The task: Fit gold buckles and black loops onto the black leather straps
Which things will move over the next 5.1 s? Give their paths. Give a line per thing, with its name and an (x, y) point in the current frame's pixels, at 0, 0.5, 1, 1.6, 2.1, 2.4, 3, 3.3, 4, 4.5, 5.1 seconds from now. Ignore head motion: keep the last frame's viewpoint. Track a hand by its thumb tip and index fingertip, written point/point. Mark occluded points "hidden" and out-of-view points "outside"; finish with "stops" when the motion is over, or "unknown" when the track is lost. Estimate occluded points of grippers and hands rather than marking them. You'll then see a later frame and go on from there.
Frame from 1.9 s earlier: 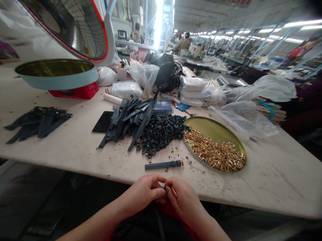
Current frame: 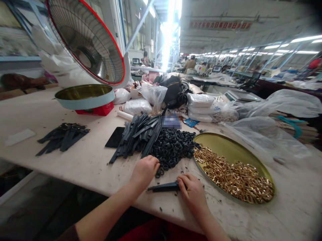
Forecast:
black leather strap with gold buckle: (165, 185) (166, 183) (167, 175) stops
black leather strap: hidden hidden (148, 210) (158, 175) (155, 173) (168, 165) (170, 181) (172, 183) (175, 185) (174, 193) (176, 186)
small black loop: hidden hidden hidden hidden (193, 149) (184, 157) (179, 174) (174, 181) (179, 182) hidden hidden
left hand: (159, 164)/(158, 163) (145, 169)/(149, 166) (161, 207)/(165, 206) (167, 168)/(169, 167) (165, 165)/(165, 168) (171, 164)/(170, 172) (172, 182)/(172, 191) (174, 186)/(172, 196) (177, 184)/(175, 196) (174, 200)/(180, 186) (177, 187)/(175, 196)
right hand: (180, 178)/(178, 179) (183, 183)/(183, 173) (184, 177)/(181, 173) (189, 150)/(186, 145) (194, 148)/(191, 146) (186, 157)/(183, 154) (181, 172)/(177, 169) (176, 182)/(175, 178) (183, 183)/(183, 185) (186, 188)/(181, 190) (222, 173)/(222, 175)

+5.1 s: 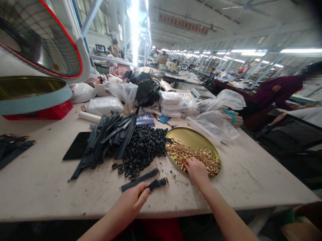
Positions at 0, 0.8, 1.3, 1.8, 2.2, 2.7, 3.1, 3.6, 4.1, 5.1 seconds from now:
black leather strap: (149, 188) (145, 180) (139, 187) (143, 192) (144, 190) (142, 198) (143, 202) (146, 199) (147, 202) (146, 179)
gold buckle: hidden (154, 185) (146, 197) (150, 183) (151, 185) (149, 190) (150, 194) (146, 198) (143, 205) hidden
left hand: (149, 189)/(148, 198) (150, 183)/(151, 185) (144, 194)/(142, 198) (143, 192)/(145, 198) (144, 190)/(143, 200) (146, 200)/(147, 203) (143, 205)/(145, 212) (146, 199)/(146, 209) (147, 208)/(141, 216) (145, 181)/(145, 187)
right hand: (188, 163)/(187, 165) (151, 195)/(154, 194) (144, 202)/(145, 204) (154, 181)/(154, 179) (152, 184)/(154, 180) (150, 192)/(153, 188) (150, 195)/(153, 194) (151, 193)/(149, 199) (146, 202)/(148, 203) (163, 153)/(163, 154)

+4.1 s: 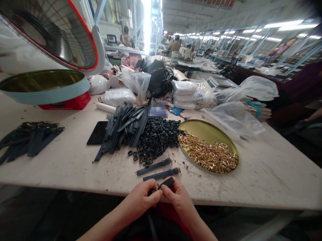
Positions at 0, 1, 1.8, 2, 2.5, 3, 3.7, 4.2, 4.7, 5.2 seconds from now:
black leather strap: (162, 186) (160, 166) (159, 183) (160, 184) (161, 182) (162, 182) (161, 204) (161, 207) (165, 191) (166, 176)
left hand: (162, 191)/(156, 198) (159, 168)/(159, 173) (157, 184)/(158, 191) (160, 189)/(162, 194) (159, 185)/(159, 177) (162, 180)/(159, 181) (162, 212)/(169, 202) (161, 211)/(159, 225) (163, 195)/(163, 202) (167, 181)/(165, 189)
right hand: (161, 186)/(163, 188) (176, 144)/(176, 144) (166, 177)/(167, 182) (166, 181)/(164, 181) (173, 177)/(163, 182) (166, 176)/(165, 182) (166, 203)/(162, 206) (168, 203)/(166, 206) (170, 190)/(167, 191) (171, 176)/(169, 176)

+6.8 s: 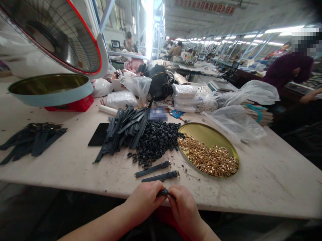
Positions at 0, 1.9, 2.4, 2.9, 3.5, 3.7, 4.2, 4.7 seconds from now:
black leather strap: (163, 193) (59, 145) stops
black leather strap: hidden hidden (99, 132) (142, 192) (140, 178) (141, 177) (151, 172) (157, 182)
small black loop: hidden hidden hidden hidden (165, 154) (171, 156) (166, 159) (168, 173)
left hand: (162, 196)/(162, 196) (78, 140)/(79, 139) (101, 137)/(102, 140) (148, 191)/(153, 190) (149, 170)/(152, 168) (147, 171)/(152, 168) (150, 174)/(151, 179) (154, 185)/(152, 194)

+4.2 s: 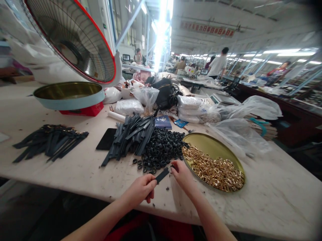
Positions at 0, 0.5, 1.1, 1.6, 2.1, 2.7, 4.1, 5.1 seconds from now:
black leather strap: (158, 179) (164, 189) (167, 176) (171, 180) (168, 173) (167, 176) (169, 199) (168, 203)
small black loop: (172, 167) (175, 181) hidden hidden hidden hidden hidden hidden
gold buckle: hidden hidden hidden hidden (186, 169) (174, 182) (170, 195) (167, 202)
left hand: (158, 181)/(158, 186) (161, 192)/(160, 201) (167, 177)/(167, 184) (168, 181)/(167, 188) (173, 179)/(171, 179) (170, 182)/(169, 185) (168, 202)/(167, 211) (169, 204)/(166, 213)
right hand: (171, 169)/(170, 166) (176, 184)/(175, 180) (188, 168)/(187, 167) (195, 163)/(193, 164) (187, 167)/(186, 170) (172, 187)/(172, 185) (175, 196)/(171, 201) (172, 202)/(172, 205)

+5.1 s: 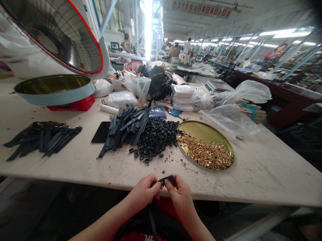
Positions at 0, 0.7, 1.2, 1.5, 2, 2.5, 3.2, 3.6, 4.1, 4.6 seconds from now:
black leather strap: (162, 183) (157, 169) (153, 160) (158, 171) (161, 179) (160, 175) (159, 178) (159, 192) (161, 201) (160, 194)
gold buckle: (160, 182) hidden hidden hidden hidden hidden (172, 176) (173, 189) (174, 196) (173, 194)
small black loop: hidden hidden (164, 159) (165, 166) (163, 178) (162, 175) (162, 177) (161, 191) (163, 199) (162, 192)
left hand: (163, 183)/(160, 191) (157, 171)/(157, 173) (154, 161)/(153, 167) (160, 172)/(158, 180) (162, 183)/(163, 187) (159, 175)/(157, 172) (159, 181)/(164, 175) (159, 198)/(163, 191) (161, 202)/(165, 204) (162, 197)/(160, 209)
right hand: (165, 181)/(165, 184) (165, 158)/(161, 160) (165, 153)/(160, 156) (168, 160)/(162, 164) (164, 176)/(160, 180) (164, 171)/(162, 177) (164, 174)/(164, 174) (165, 188)/(164, 191) (167, 195)/(163, 196) (167, 190)/(162, 188)

